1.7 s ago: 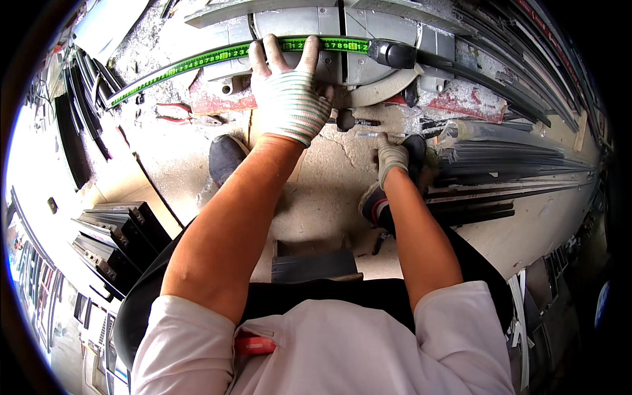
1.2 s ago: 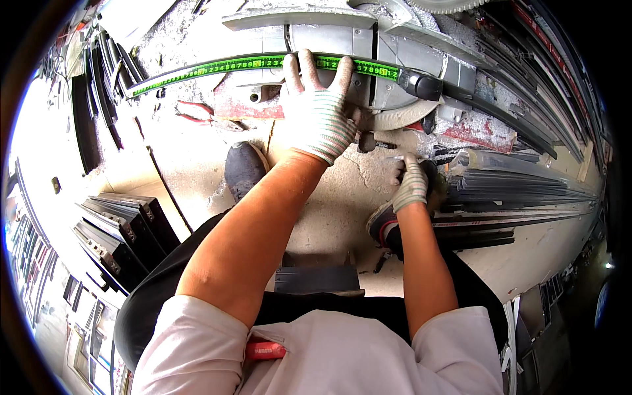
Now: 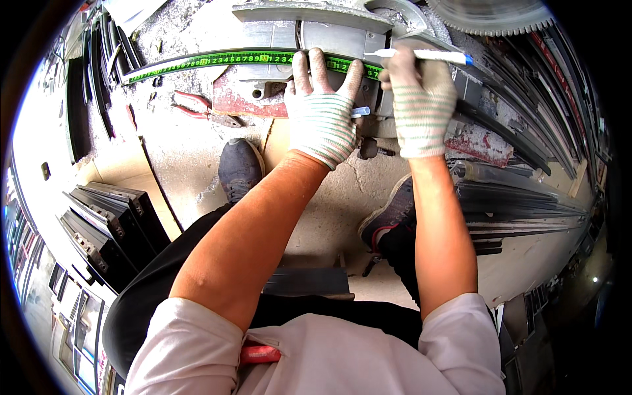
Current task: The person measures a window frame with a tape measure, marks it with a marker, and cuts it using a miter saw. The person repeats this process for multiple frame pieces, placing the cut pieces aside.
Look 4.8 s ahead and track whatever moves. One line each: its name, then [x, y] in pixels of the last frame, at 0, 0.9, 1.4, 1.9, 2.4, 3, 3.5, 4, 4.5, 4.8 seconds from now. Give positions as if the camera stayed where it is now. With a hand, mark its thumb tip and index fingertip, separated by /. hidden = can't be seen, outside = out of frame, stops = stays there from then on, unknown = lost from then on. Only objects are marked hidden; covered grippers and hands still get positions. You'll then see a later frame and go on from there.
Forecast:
white marker with blue end: [423, 55] [388, 32] [388, 33] [385, 33] [385, 33] [386, 33] [386, 33] [386, 32] [391, 33] [424, 72]
right hand: [394, 51]/[393, 52] [359, 40]/[363, 41] [358, 44]/[361, 43] [358, 44]/[360, 41] [358, 44]/[360, 42] [358, 44]/[360, 42] [358, 45]/[360, 44] [358, 43]/[360, 41] [363, 39]/[362, 41] [391, 70]/[392, 69]

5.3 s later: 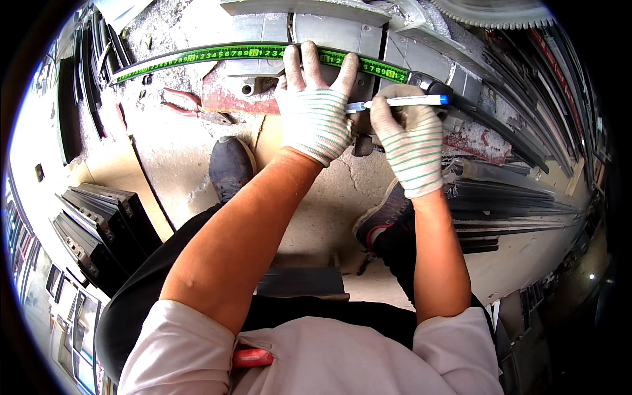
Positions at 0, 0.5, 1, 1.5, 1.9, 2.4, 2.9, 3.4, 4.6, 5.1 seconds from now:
green tape measure with black case: [275, 52] [281, 51] [329, 58] [326, 57] [336, 56] [276, 126] [258, 173] [268, 148] stops
white marker with blue end: [405, 102] [389, 103] [438, 154] [406, 164] stops
translucent blue marker cap: [355, 107] [352, 108] [413, 139] [379, 161] [379, 161] hidden hidden hidden hidden hidden
long black frame strip: [367, 58] [371, 60] [376, 62] [370, 60] [378, 62] [379, 69] [364, 66] [364, 61] [373, 41] [379, 38]
miter saw head with blue handle: [489, 12] [489, 12] [489, 12] [489, 12] [489, 12] [489, 12] [489, 12] [489, 12] [489, 12] [518, 4]
left hand: [350, 109]/[355, 55] [345, 106]/[352, 57] [342, 102]/[354, 55] [343, 103]/[351, 55] [342, 100]/[350, 52] [256, 29]/[237, 13] [196, 72]/[192, 49] [199, 55]/[195, 43] [247, 36]/[231, 20] [251, 34]/[232, 16]
right hand: [376, 103]/[377, 99] [358, 97]/[360, 102] [426, 137]/[419, 142] [431, 124]/[449, 128] [396, 77]/[425, 70] [378, 134]/[405, 121] [355, 176]/[373, 160] [424, 137]/[424, 140] [495, 91]/[487, 99] unknown

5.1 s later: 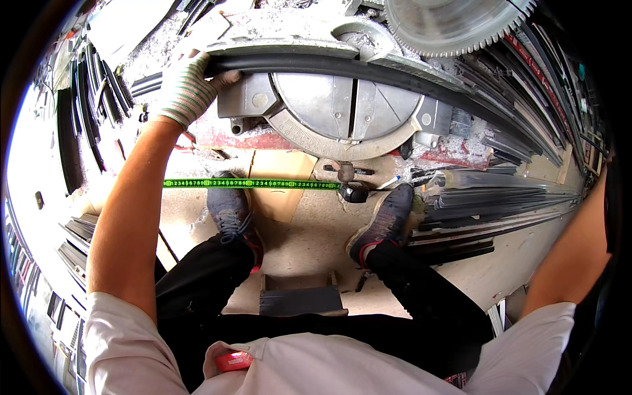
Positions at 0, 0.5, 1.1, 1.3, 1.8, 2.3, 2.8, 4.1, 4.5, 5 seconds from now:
long black frame strip: [351, 68] [355, 68] [340, 65] [342, 64] [342, 66] [343, 66] [344, 66] [344, 66] [344, 65] [338, 64]
miter saw head with blue handle: [462, 25] [501, 19] [405, 90] [414, 93] [425, 100] [429, 102] [432, 105] [432, 106] [436, 106] [479, 115]

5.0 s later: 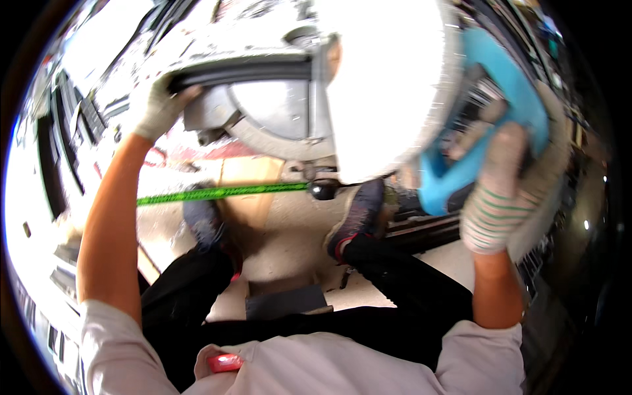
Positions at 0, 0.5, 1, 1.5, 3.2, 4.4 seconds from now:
long black frame strip: [296, 67] [272, 72] [262, 71] [260, 70] [300, 68] hidden
miter saw head with blue handle: [400, 89] [423, 69] [427, 71] [438, 77] [385, 79] [378, 83]
right hand: [516, 125]/[535, 85] [471, 138]/[524, 104] [456, 139]/[510, 103] [456, 139]/[518, 110] [483, 142]/[516, 110] [473, 147]/[511, 117]

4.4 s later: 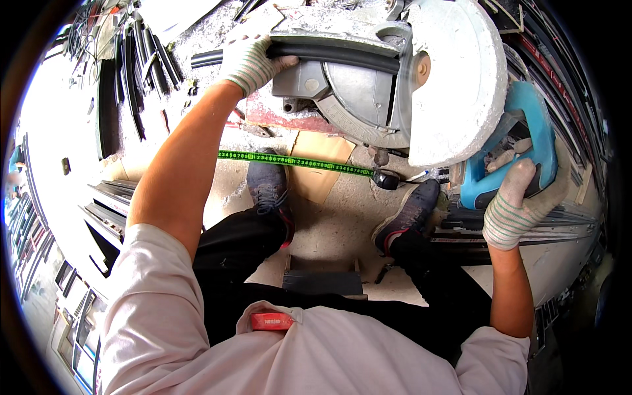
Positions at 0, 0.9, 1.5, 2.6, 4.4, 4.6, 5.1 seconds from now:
long black frame strip: hidden [384, 63] [384, 63] [385, 63] [499, 118] [499, 118] [488, 108]
short black frame strip: hidden hidden hidden hidden [307, 96] [302, 107] [311, 111]
miter saw head with blue handle: [459, 89] [456, 89] [453, 92] [447, 99] hidden [475, 29] [475, 29]
right hand: [526, 154]/[556, 137] [519, 159]/[548, 142] [512, 164]/[548, 147] [500, 169]/[536, 153] unknown

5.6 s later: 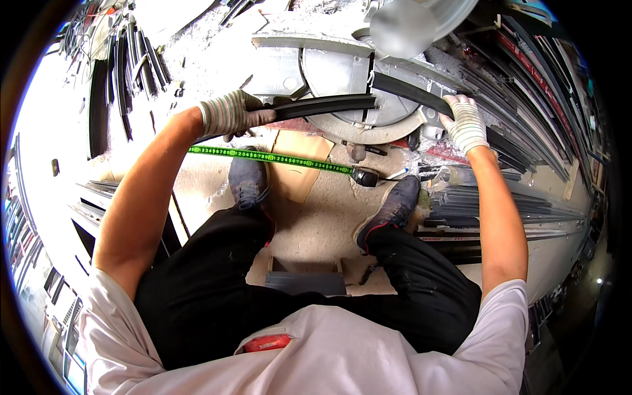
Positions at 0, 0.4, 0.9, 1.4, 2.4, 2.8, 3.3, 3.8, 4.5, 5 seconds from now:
long black frame strip: [456, 115] [426, 110] [406, 116] [387, 121] [420, 127] [407, 127] [406, 127] [406, 127] [405, 126] [395, 134]
short black frame strip: [291, 110] [290, 111] [288, 115] [278, 125] [279, 106] [263, 111] [283, 114] [288, 115] [287, 115] [276, 119]
left hand: [277, 116]/[261, 127] [281, 116]/[265, 124] [280, 123]/[263, 123] [299, 101]/[278, 123] [204, 59]/[238, 72] [239, 57]/[280, 77] [256, 61]/[291, 83] [271, 95]/[271, 116] [253, 101]/[256, 118] [247, 100]/[253, 120]
right hand: [444, 116]/[447, 97] [413, 118]/[417, 98] [397, 127]/[399, 102] [372, 133]/[376, 108] [359, 125]/[370, 102] [335, 126]/[346, 102] [307, 128]/[323, 105] [302, 129]/[321, 111] [305, 127]/[320, 111] [301, 130]/[314, 118]

